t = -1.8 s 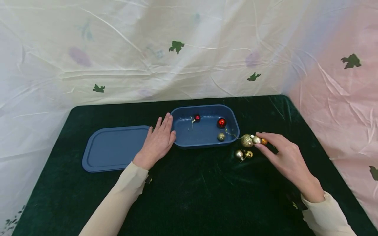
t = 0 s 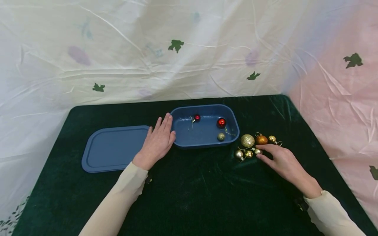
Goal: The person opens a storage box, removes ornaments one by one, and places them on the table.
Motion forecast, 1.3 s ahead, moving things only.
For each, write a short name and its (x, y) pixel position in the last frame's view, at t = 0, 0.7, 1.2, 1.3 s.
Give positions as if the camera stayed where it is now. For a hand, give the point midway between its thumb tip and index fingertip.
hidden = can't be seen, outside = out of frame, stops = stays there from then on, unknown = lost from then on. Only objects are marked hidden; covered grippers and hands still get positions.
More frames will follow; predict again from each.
right hand: (257, 152) (260, 151) (256, 143) (253, 141)

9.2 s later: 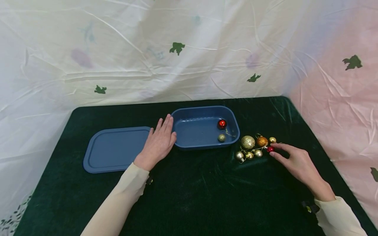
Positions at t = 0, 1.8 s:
right hand: (271, 150) (272, 141)

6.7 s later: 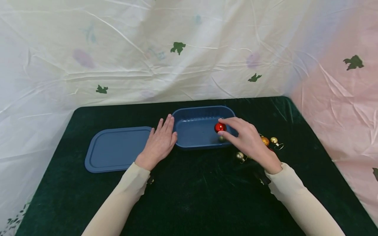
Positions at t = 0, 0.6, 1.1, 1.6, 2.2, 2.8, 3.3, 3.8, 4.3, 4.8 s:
larger shiny red ornament: (220, 128) (227, 137) (230, 144) (229, 150) (227, 157) (227, 158) stops
right hand: (220, 128) (228, 139) (231, 146) (230, 152) (227, 158) (225, 159) (224, 160) (232, 148) (227, 136) (216, 131)

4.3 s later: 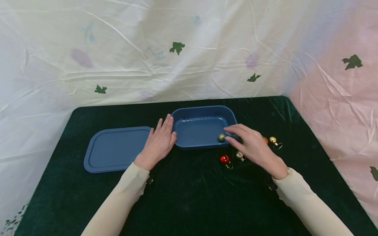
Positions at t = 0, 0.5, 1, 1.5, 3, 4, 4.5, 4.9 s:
small gold glitter ornament: (221, 138) (219, 135) (216, 132) (213, 129) (211, 130) (212, 128) (218, 125) (224, 128)
right hand: (226, 135) (216, 131) (210, 130) (205, 130) (210, 129) (211, 128) (217, 126) (224, 128)

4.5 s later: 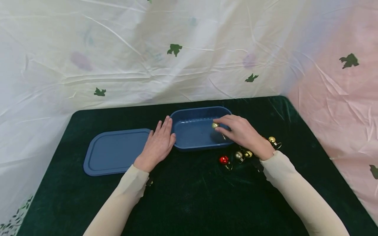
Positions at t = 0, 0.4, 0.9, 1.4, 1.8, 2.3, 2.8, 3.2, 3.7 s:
small gold glitter ornament: (216, 125) (221, 128) (230, 134) (235, 144) (235, 152) (234, 156) (232, 159) stops
right hand: (215, 126) (222, 129) (231, 136) (236, 146) (236, 154) (235, 158) (232, 160) (234, 160) (248, 146)

